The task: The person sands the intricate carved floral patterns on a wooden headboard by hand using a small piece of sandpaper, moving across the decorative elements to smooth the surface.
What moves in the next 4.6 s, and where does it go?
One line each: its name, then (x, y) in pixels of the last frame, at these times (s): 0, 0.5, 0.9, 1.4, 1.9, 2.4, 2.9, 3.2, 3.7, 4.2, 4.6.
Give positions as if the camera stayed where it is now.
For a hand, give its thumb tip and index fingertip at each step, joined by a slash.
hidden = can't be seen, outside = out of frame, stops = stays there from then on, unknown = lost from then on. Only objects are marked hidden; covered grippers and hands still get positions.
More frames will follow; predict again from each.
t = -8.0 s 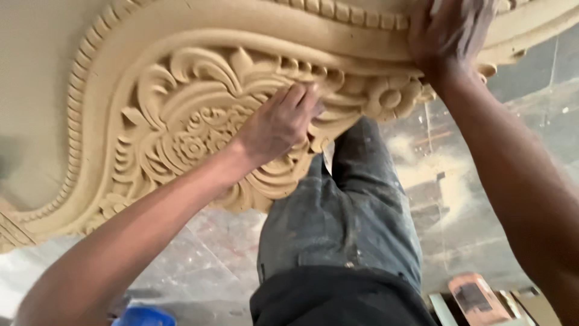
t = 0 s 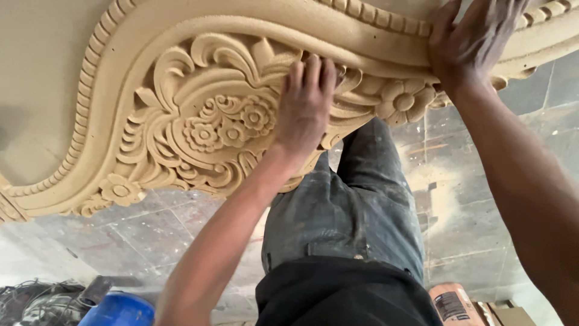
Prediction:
small folded maroon sandpaper: (336, 75) (325, 73) (323, 78) (326, 70) (296, 88) (310, 72) (298, 88) (294, 79) (319, 69) (298, 74) (303, 72)
left hand: (322, 86)/(323, 61) (310, 83)/(317, 59) (317, 86)/(312, 60) (313, 84)/(309, 62) (291, 89)/(297, 76) (293, 81)/(299, 56) (288, 91)/(298, 70) (286, 78)/(302, 64) (299, 80)/(309, 58) (292, 77)/(296, 60) (293, 82)/(291, 56)

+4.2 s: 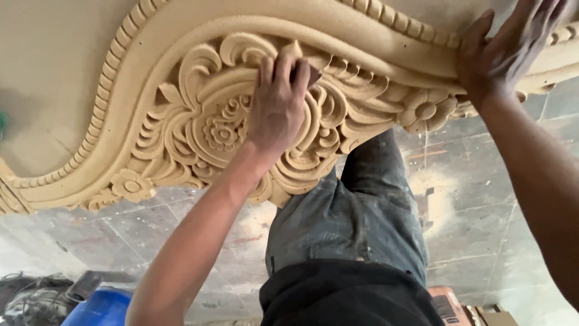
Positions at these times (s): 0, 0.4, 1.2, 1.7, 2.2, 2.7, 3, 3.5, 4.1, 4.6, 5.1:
small folded maroon sandpaper: (310, 74) (314, 72) (332, 85) (350, 104) (371, 31) (366, 25) (362, 25) (382, 44) (407, 68) (376, 29) (384, 29)
left hand: (304, 77)/(309, 60) (304, 81)/(303, 56) (329, 90)/(333, 79) (342, 102)/(333, 93) (322, 82)/(333, 71) (312, 58)/(320, 20) (322, 58)/(321, 21) (310, 49)/(319, 22) (315, 52)/(322, 26) (324, 51)/(327, 23) (319, 46)/(332, 13)
right hand: (494, 27)/outside (494, 28)/outside (492, 28)/outside (361, 113)/(359, 96) (358, 39)/(370, 34) (369, 21)/(381, 22) (373, 20)/(384, 18) (354, 16)/(366, 1) (386, 68)/(397, 63) (376, 32)/(379, 39) (386, 26)/(386, 35)

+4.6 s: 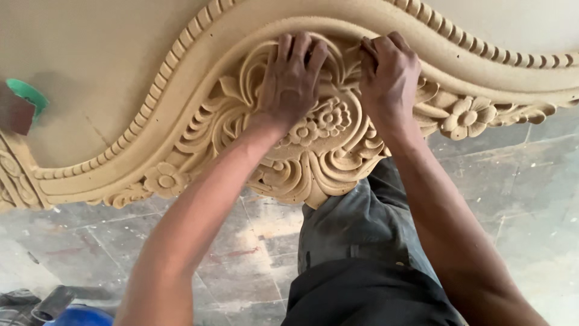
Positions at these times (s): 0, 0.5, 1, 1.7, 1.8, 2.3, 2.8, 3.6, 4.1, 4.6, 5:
small folded maroon sandpaper: (368, 49) (376, 48) (379, 69) (334, 42) (345, 34) (342, 36) (337, 45) (347, 55) (347, 60) (350, 47) (341, 38)
left hand: (321, 68)/(324, 42) (316, 63)/(328, 34) (319, 62)/(327, 37) (313, 63)/(326, 40) (313, 61)/(326, 39) (314, 68)/(319, 41) (309, 68)/(319, 42) (323, 71)/(318, 36) (334, 74)/(318, 44) (327, 66)/(320, 41) (324, 65)/(316, 38)
right hand: (368, 51)/(371, 58) (378, 46)/(378, 54) (385, 53)/(385, 63) (359, 31)/(361, 33) (361, 33)/(363, 35) (375, 30)/(374, 30) (348, 29)/(347, 40) (355, 59)/(340, 50) (351, 58)/(347, 54) (347, 46)/(347, 41) (349, 40)/(349, 45)

